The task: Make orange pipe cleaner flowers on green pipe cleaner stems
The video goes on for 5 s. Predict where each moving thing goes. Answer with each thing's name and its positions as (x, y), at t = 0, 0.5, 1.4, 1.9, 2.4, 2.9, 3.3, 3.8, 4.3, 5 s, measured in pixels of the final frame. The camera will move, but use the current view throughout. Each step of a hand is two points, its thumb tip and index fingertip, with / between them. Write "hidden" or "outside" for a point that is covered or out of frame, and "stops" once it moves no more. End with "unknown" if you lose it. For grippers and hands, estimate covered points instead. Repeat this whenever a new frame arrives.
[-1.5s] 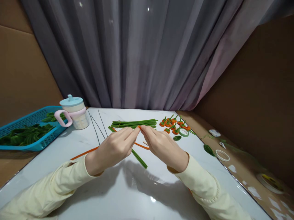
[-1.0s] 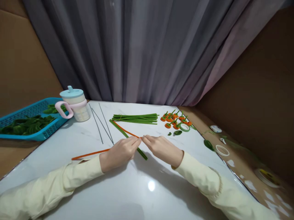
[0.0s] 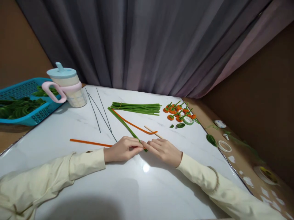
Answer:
long joined orange pipe cleaner: (143, 146) (142, 146) (143, 150) (144, 150) (146, 152) (144, 147) (145, 146) (145, 147) stops
left hand: (143, 147)/(142, 154) (142, 147)/(140, 153) (141, 150)/(144, 153) (140, 151)/(142, 152) (139, 153)/(144, 153) (137, 149)/(143, 149) (137, 148)/(144, 148) (140, 149)/(139, 150) (138, 147)/(143, 144) (142, 152)/(146, 147)
right hand: (149, 148)/(143, 144) (148, 149)/(145, 149) (150, 154)/(145, 152) (147, 147)/(145, 147) (149, 154)/(150, 158) (145, 147)/(146, 149) (147, 147)/(144, 145) (148, 147)/(147, 151) (151, 146)/(146, 145) (154, 148)/(147, 150)

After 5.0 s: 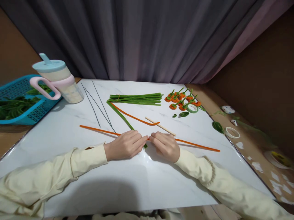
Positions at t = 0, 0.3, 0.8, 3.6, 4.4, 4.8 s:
long joined orange pipe cleaner: (148, 138) (148, 137) (148, 138) (128, 135) (153, 137) (157, 130)
bent orange pipe cleaner: (134, 118) (134, 118) (134, 118) (127, 110) (133, 102) (133, 102)
wooden stick: (160, 126) (160, 126) (160, 126) hidden (167, 118) (164, 130)
left hand: (144, 144)/(148, 139) (143, 142)/(146, 138) (143, 142)/(146, 139) (126, 103)/(128, 96) (146, 141)/(145, 132) (153, 130)/(151, 133)
right hand: (156, 139)/(149, 142) (157, 139)/(148, 138) (155, 140)/(148, 140) (136, 113)/(136, 111) (171, 122)/(160, 116) (163, 129)/(159, 118)

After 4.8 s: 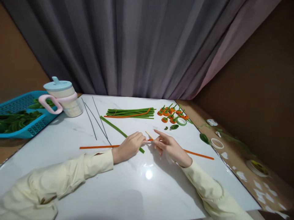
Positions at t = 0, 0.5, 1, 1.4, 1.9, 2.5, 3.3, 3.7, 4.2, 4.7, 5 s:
long joined orange pipe cleaner: (148, 141) (144, 138) (146, 139) (142, 133) (143, 133) (143, 133) (144, 134) stops
wooden stick: (155, 142) (156, 150) (154, 151) (149, 143) (149, 144) stops
left hand: (146, 142)/(144, 145) (143, 137)/(142, 142) (143, 141)/(142, 145) (140, 135)/(140, 139) (141, 138)/(140, 141) (141, 137)/(140, 141) (142, 137)/(141, 141) stops
right hand: (154, 140)/(151, 131) (149, 135)/(151, 148) (147, 136)/(148, 148) (143, 130)/(144, 141) (142, 132)/(144, 143) (143, 132)/(144, 143) (144, 131)/(141, 139) (145, 130)/(139, 135) (145, 130)/(138, 132) stops

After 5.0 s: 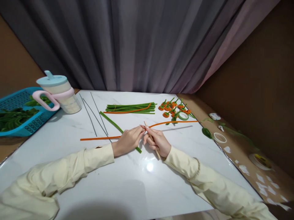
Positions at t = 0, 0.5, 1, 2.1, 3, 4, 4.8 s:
long joined orange pipe cleaner: (147, 128) (169, 122) (174, 128) (172, 124) (174, 103) (163, 89) (162, 57)
wooden stick: (153, 141) (191, 130) (145, 138) (145, 136) (156, 172) (150, 132) (167, 137)
left hand: (143, 132)/(143, 135) (127, 130)/(124, 136) (133, 121)/(134, 132) (138, 136)/(136, 142) (140, 133)/(141, 142) (138, 133)/(138, 135) (136, 143)/(140, 137)
right hand: (146, 126)/(139, 128) (181, 116)/(175, 124) (146, 142)/(145, 147) (141, 136)/(138, 135) (145, 128)/(138, 126) (135, 138)/(144, 117) (146, 140)/(140, 144)

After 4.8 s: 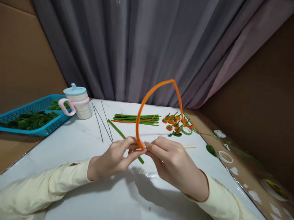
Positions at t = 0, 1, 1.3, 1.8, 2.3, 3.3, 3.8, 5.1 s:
long joined orange pipe cleaner: (168, 82) (112, 120) (120, 120) (124, 119) (125, 121) (129, 120) (131, 119) (117, 120)
wooden stick: (170, 148) (163, 151) (162, 152) (161, 153) (163, 153) (148, 159) (145, 153) (162, 141)
left hand: (141, 151)/(146, 146) (144, 147)/(142, 154) (146, 148)/(141, 143) (141, 157)/(142, 157) (140, 151)/(144, 150) (135, 169)/(141, 163) (132, 155)/(143, 154) (136, 138)/(141, 138)
right hand: (150, 149)/(144, 153) (144, 152)/(143, 160) (144, 153)/(139, 155) (144, 153)/(146, 162) (146, 149)/(145, 157) (142, 164)/(141, 166) (141, 152)/(140, 159) (153, 141)/(142, 132)

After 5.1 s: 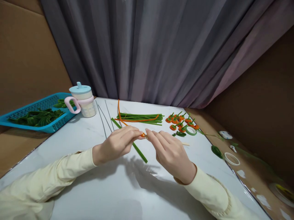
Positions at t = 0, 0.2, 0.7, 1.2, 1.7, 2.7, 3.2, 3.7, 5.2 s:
long joined orange pipe cleaner: (120, 119) (120, 116) (133, 126) (137, 130) (138, 132) (148, 143) (147, 157) (140, 166) hidden
wooden stick: (165, 140) (167, 135) (180, 176) (171, 148) (157, 124) (176, 181) (163, 164) (147, 140) hidden
left hand: (139, 136)/(144, 137) (138, 129)/(138, 130) (148, 153)/(145, 158) (133, 142)/(140, 148) (138, 140)/(144, 138) (139, 156)/(150, 159) (133, 150)/(149, 151) (130, 134)/(141, 137) (118, 157)/(127, 145)
right hand: (156, 140)/(145, 130) (154, 165)/(142, 166) (147, 146)/(143, 149) (142, 149)/(137, 155) (146, 147)/(146, 159) (147, 155)/(145, 164) (141, 151)/(137, 161) (145, 147)/(142, 152) unknown

